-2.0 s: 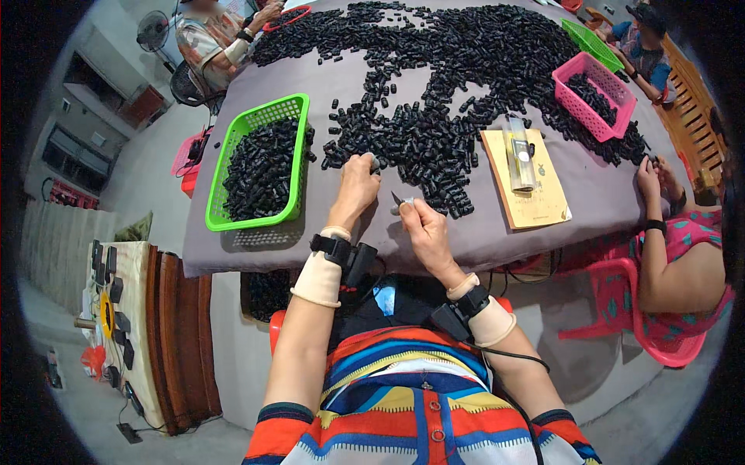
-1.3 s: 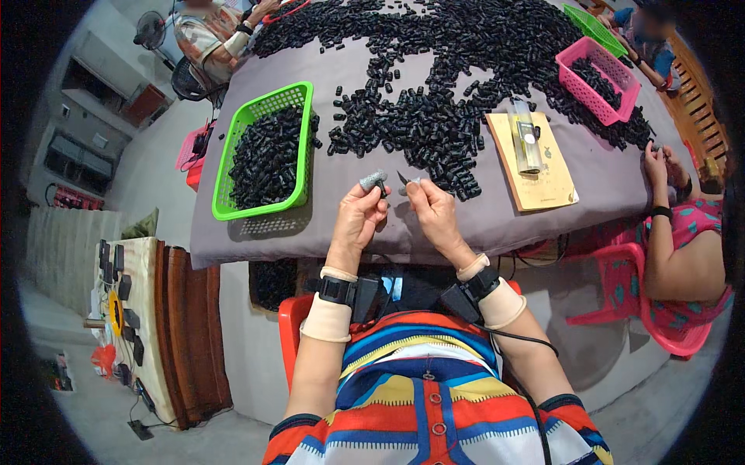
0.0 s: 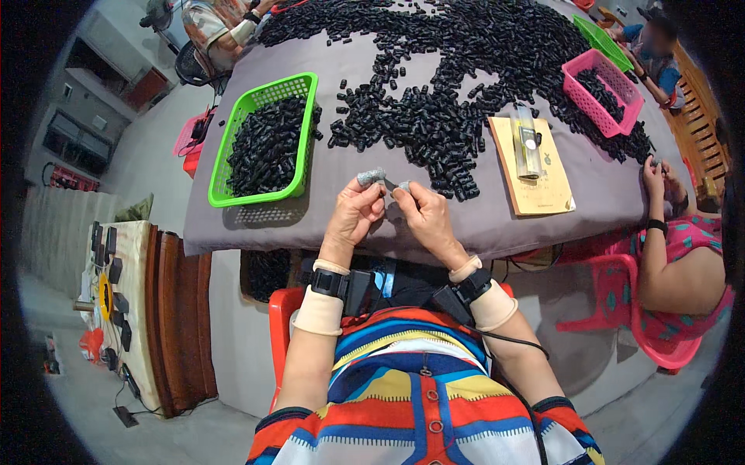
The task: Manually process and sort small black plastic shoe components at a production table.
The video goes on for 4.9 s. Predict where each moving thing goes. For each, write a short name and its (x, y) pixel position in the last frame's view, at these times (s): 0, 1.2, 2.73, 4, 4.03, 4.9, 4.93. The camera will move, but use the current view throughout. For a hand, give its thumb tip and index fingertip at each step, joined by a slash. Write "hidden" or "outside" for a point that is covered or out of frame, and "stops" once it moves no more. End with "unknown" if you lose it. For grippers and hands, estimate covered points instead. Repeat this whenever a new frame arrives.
small trimming knife: (395, 191) (386, 195) (383, 196) (392, 189) (393, 188) (421, 174) (424, 173)
left hand: (374, 185)/(379, 176) (371, 185)/(381, 177) (374, 186)/(384, 181) (347, 157)/(349, 145) (354, 160)/(357, 149) (392, 186)/(389, 179) (393, 188)/(390, 180)
right hand: (397, 193)/(411, 204) (390, 199)/(401, 205) (388, 199)/(398, 203) (397, 192)/(404, 199) (396, 191)/(404, 199) (421, 175)/(416, 193) (426, 173)/(417, 192)

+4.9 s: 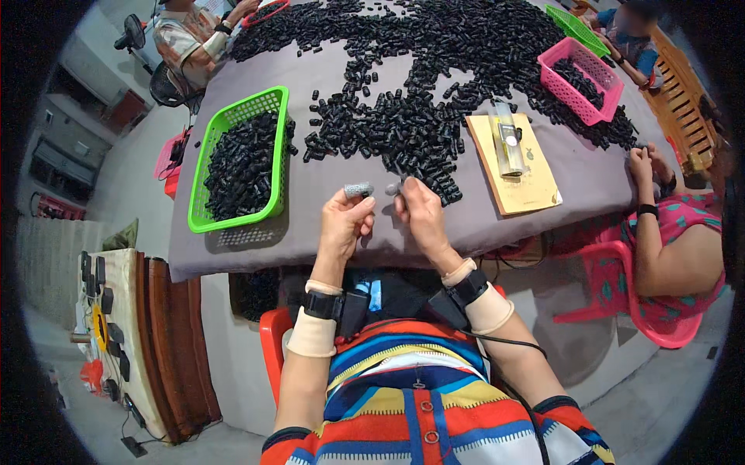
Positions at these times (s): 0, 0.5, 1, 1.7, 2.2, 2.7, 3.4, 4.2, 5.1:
small trimming knife: (404, 181) (398, 184) (371, 208) (366, 210) (363, 211) (363, 210) (363, 211) (381, 198) (388, 192)
left hand: (374, 199)/(370, 191) (360, 200)/(363, 189) (354, 202)/(359, 190) (353, 204)/(360, 192) (353, 202)/(360, 193) (356, 203)/(362, 195) (354, 203)/(363, 196) (294, 180)/(292, 167) (368, 147)/(357, 143)
right hand: (406, 181)/(399, 202) (403, 181)/(399, 207) (377, 209)/(388, 216) (371, 213)/(383, 218) (368, 214)/(379, 218) (368, 213)/(379, 216) (369, 215)/(380, 217) (384, 200)/(392, 211) (391, 194)/(395, 209)

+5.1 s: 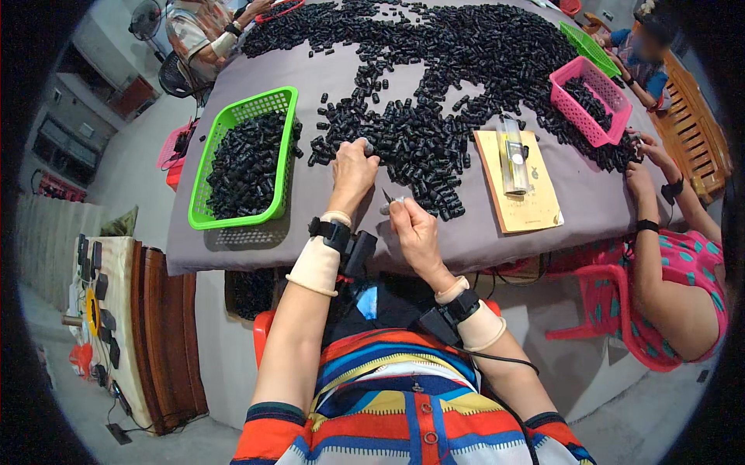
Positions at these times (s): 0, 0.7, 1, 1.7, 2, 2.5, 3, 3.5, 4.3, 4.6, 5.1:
small trimming knife: (391, 202) (411, 195) (402, 196) (369, 222) (367, 222) (364, 222) (365, 223) (366, 221) (367, 220) (375, 216) (384, 212)
left hand: (373, 154)/(362, 150) (363, 210)/(367, 202) (366, 212)/(370, 201) (355, 211)/(362, 199) (354, 212)/(362, 199) (355, 214)/(362, 203) (355, 212)/(364, 202) (356, 211)/(364, 203) (358, 212)/(366, 203) (303, 189)/(306, 178) (345, 177)/(344, 166)
right hand: (394, 205)/(397, 219) (414, 192)/(406, 210) (402, 199)/(398, 215) (375, 223)/(386, 228) (373, 224)/(385, 229) (370, 225)/(382, 229) (373, 225)/(383, 229) (372, 224)/(384, 229) (373, 222)/(384, 227) (379, 218)/(390, 227) (386, 214)/(398, 224)

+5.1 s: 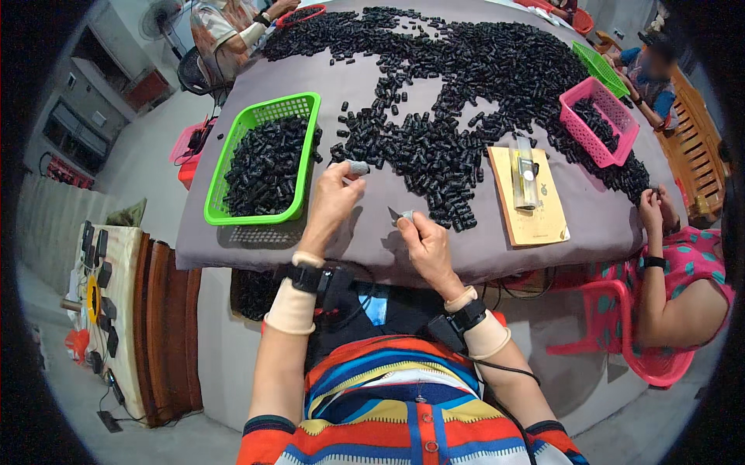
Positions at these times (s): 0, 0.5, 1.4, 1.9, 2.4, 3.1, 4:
small trimming knife: (399, 220) (442, 208) (412, 212) (388, 228) (386, 229) stops
left hand: (363, 183)/(362, 173) (363, 175)/(361, 161) (380, 215)/(385, 206) (374, 218)/(381, 203) (374, 220)/(381, 206) stops
right hand: (401, 222)/(412, 232) (453, 189)/(431, 205) (420, 207)/(414, 229) (395, 232)/(403, 234) (391, 231)/(402, 235) stops

